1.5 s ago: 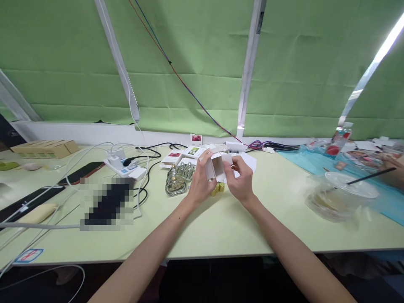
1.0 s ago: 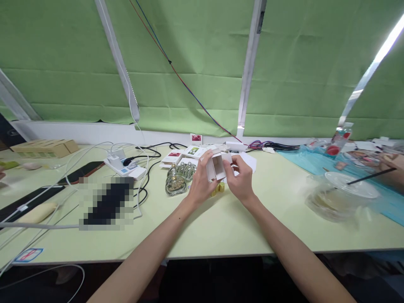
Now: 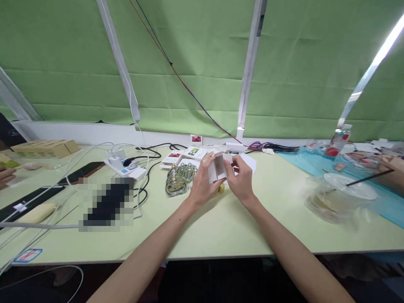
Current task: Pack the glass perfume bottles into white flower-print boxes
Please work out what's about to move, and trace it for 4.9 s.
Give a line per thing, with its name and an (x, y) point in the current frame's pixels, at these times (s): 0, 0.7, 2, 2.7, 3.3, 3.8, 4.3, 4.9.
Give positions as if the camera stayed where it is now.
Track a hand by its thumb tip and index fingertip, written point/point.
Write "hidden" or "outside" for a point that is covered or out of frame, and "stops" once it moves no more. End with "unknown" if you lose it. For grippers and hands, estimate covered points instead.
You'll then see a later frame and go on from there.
white box with yellow flower print: (219, 167) (219, 168) (217, 167) (224, 164) (231, 164) (229, 170) (227, 177) (221, 171)
left hand: (225, 177)/(215, 156) (224, 177)/(218, 157) (217, 172)/(216, 156) (220, 173)/(215, 152) (219, 172)/(217, 158) (229, 188)/(222, 157) (227, 179)/(225, 174) (221, 170)/(215, 174)
right hand: (227, 161)/(227, 165) (226, 161)/(228, 166) (224, 161)/(224, 163) (233, 158)/(232, 163) (242, 157)/(245, 156) (238, 158)/(242, 154) (225, 158)/(229, 157) (218, 185)/(222, 153)

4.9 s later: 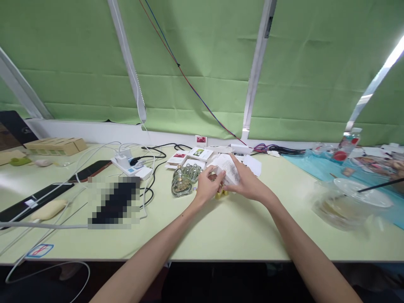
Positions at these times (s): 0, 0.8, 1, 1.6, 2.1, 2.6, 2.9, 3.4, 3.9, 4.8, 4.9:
white box with yellow flower print: (230, 173) (249, 174) (258, 177) (255, 183) (262, 186) (266, 189) (266, 189) (270, 186) stops
left hand: (228, 171)/(222, 175) (230, 173)/(223, 166) (228, 172)/(224, 171) (230, 178)/(228, 181) (230, 179)/(229, 183) (231, 181)/(231, 185) (235, 186)/(236, 188) (245, 204)/(240, 210) (246, 206)/(242, 212) stops
right hand: (224, 187)/(229, 154) (243, 180)/(248, 156) (251, 181)/(258, 163) (259, 173)/(259, 163) (259, 174)/(264, 164) (260, 174)/(265, 167) (260, 172)/(267, 166) (236, 181)/(234, 170) (231, 185)/(233, 171) (232, 182)/(228, 172) (233, 179)/(229, 172)

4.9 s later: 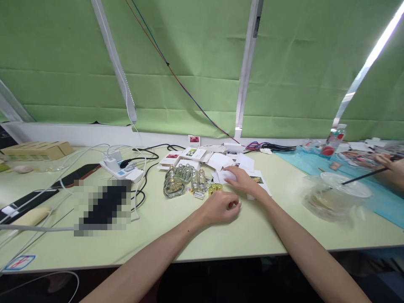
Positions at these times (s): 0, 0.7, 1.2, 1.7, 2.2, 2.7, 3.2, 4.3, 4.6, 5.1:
white box with green and white flower print: (199, 154) (199, 154) (199, 154) (199, 154) (199, 154) (199, 154) (197, 154) (213, 144) (212, 155) (209, 152)
left hand: (237, 206)/(232, 212) (236, 205)/(231, 211) (236, 202)/(227, 208) (236, 203)/(228, 208) (235, 204)/(228, 209) (234, 205)/(227, 210) (232, 206)/(228, 212) (230, 187)/(229, 195) (216, 167)/(214, 167) (211, 162)/(211, 162)
right hand: (226, 178)/(222, 171) (239, 169)/(239, 163) (233, 170)/(232, 164) (232, 171)/(231, 166) (228, 169)/(226, 165) (204, 162)/(202, 153) (203, 163)/(200, 154) (226, 147)/(225, 149) (225, 165)/(223, 166) (213, 177)/(207, 177)

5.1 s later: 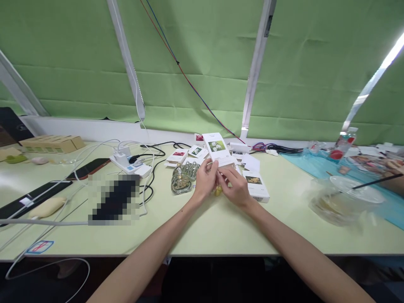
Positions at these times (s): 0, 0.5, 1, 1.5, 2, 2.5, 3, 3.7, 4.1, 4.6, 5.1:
white box with green and white flower print: (218, 150) (221, 149) (225, 150) (228, 147) (227, 148) (224, 152) (226, 154) (224, 156) stops
left hand: (220, 160)/(219, 160) (219, 160)/(218, 159) (222, 161)/(211, 151) (230, 161)/(225, 140) (222, 164)/(224, 149) (220, 173)/(223, 153) (222, 175)/(226, 159) (220, 174)/(222, 159) (220, 174)/(221, 158) (219, 171)/(220, 159) (219, 170)/(221, 158)
right hand: (221, 175)/(215, 174) (242, 157)/(240, 155) (237, 159)/(238, 150) (240, 157)/(240, 150) (237, 159)/(240, 150) (237, 160)/(237, 149) (239, 160)/(235, 151) (235, 164)/(231, 155) (230, 173)/(231, 154) (229, 177)/(229, 154) (232, 173)/(230, 153)

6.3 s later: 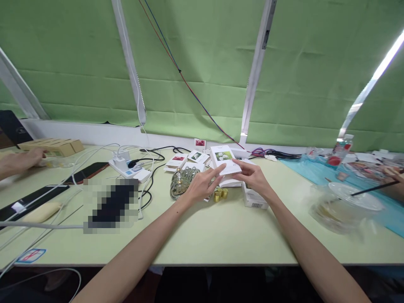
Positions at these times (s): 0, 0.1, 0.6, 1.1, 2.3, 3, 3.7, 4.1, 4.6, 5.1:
left hand: (221, 178)/(225, 165) (221, 177)/(225, 165) (221, 177)/(225, 164) (225, 185)/(223, 161) (223, 180)/(221, 161) stops

